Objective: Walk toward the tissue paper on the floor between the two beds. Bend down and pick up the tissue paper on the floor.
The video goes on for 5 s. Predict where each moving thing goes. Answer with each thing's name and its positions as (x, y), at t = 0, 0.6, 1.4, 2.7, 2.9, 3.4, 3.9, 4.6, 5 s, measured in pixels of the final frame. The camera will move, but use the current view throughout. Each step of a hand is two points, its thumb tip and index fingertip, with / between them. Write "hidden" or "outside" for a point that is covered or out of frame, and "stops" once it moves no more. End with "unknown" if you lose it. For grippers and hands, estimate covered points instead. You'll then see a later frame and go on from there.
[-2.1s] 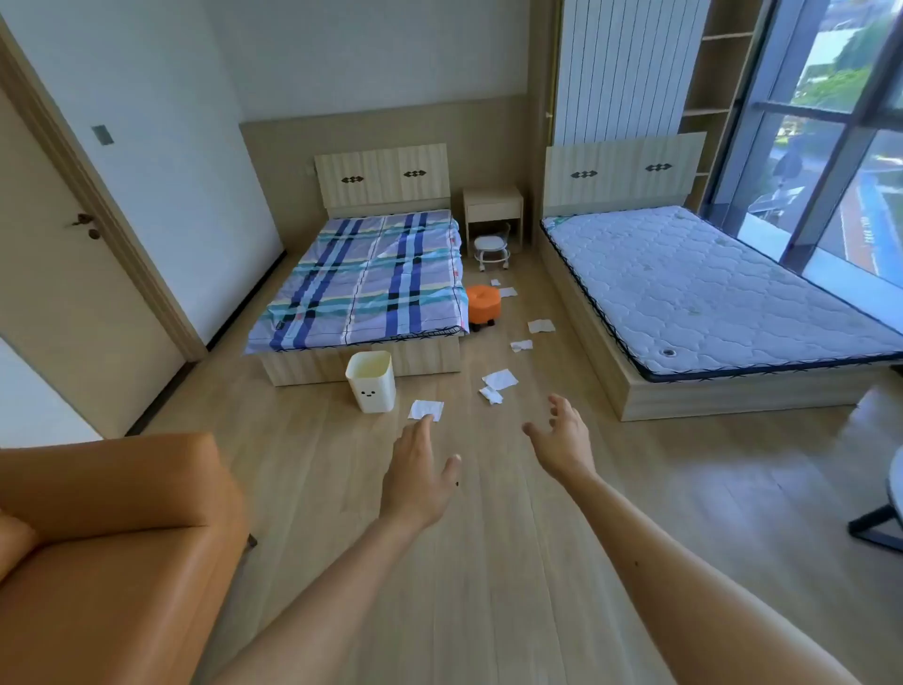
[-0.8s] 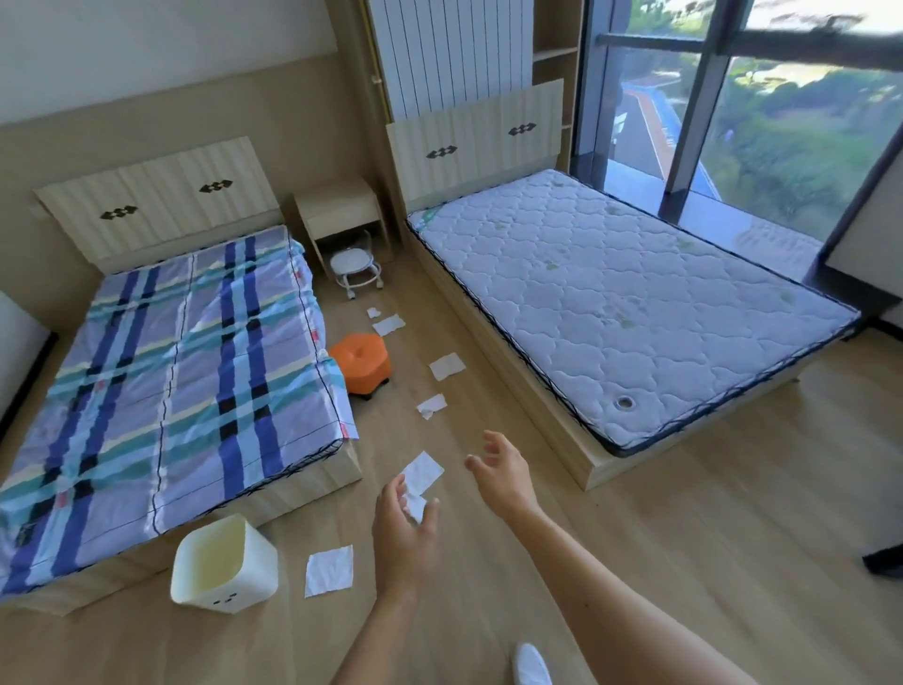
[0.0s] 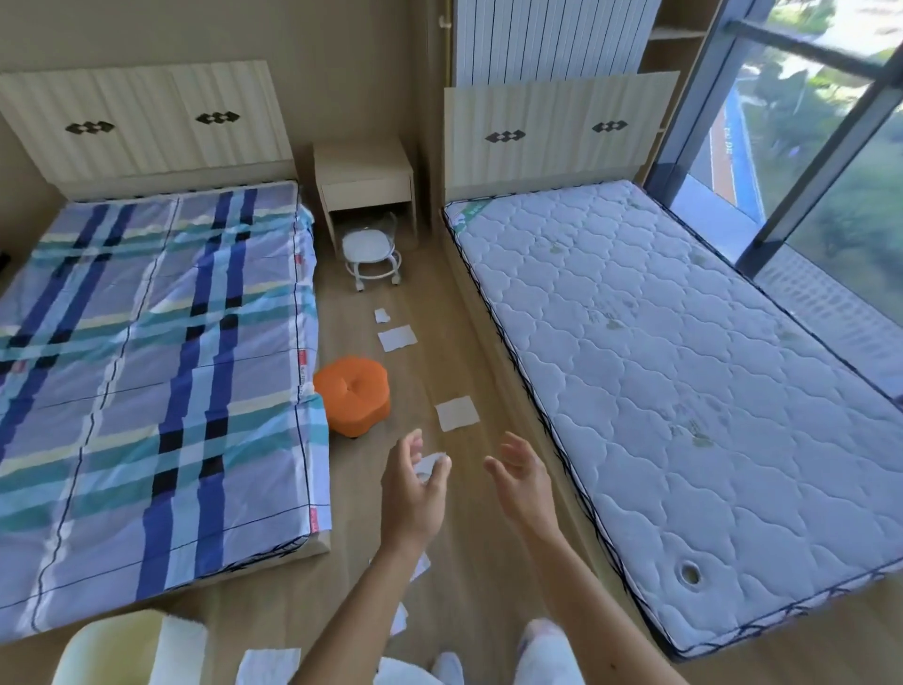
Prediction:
white tissue sheet: (397, 338) (397, 338) (397, 338) (388, 328) (374, 330) (370, 338) (389, 324) (417, 387) (418, 415)
small white tissue scrap: (381, 315) (381, 315) (381, 315) (381, 315) (381, 315) (381, 315) (402, 326) hidden hidden
square white tissue: (457, 412) (457, 412) (457, 412) (457, 412) (457, 412) (457, 412) (457, 412) (457, 412) (434, 410)
left hand: (442, 456)/(422, 431) (417, 322)/(400, 317) (386, 285)/(374, 282) (387, 329)/(381, 320) (368, 329)/(370, 327) (362, 337)/(364, 334) (393, 325)/(388, 324) (414, 381)/(412, 383) (417, 409)/(414, 414)
right hand: (486, 458)/(502, 433) (466, 322)/(470, 316) (419, 293)/(426, 291) (390, 318)/(382, 322) (382, 314)/(379, 319) (376, 327)/(381, 325) (405, 311)/(396, 325) (452, 420)/(454, 411) (442, 415)/(442, 416)

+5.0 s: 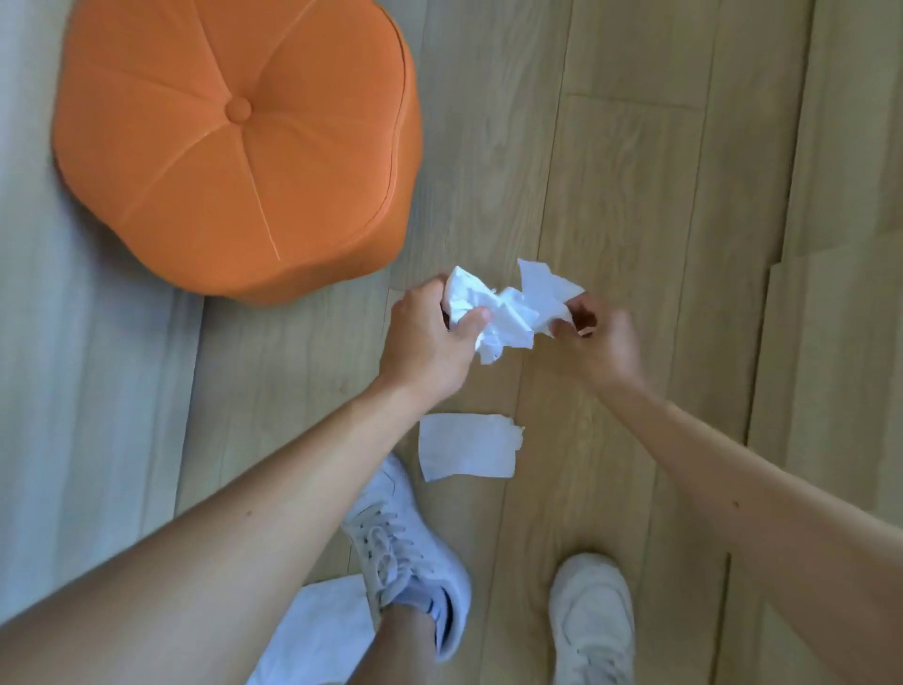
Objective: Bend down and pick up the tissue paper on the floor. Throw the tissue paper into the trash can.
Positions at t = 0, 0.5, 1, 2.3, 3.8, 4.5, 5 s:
white tissue sheet: (481, 312) (420, 311) (369, 438) hidden outside outside outside
torn white tissue piece: (468, 446) (468, 446) (466, 422) hidden hidden hidden hidden
pair of overlapping white tissues: (319, 631) (319, 631) (319, 631) (319, 631) (315, 653) outside hidden
left hand: (483, 307)/(466, 319) (421, 323)/(417, 315) (382, 434)/(337, 379) unknown
right hand: (563, 323)/(562, 327) (495, 388)/(471, 370) (490, 430)/(484, 422) outside (264, 675)/(272, 659) outside unknown

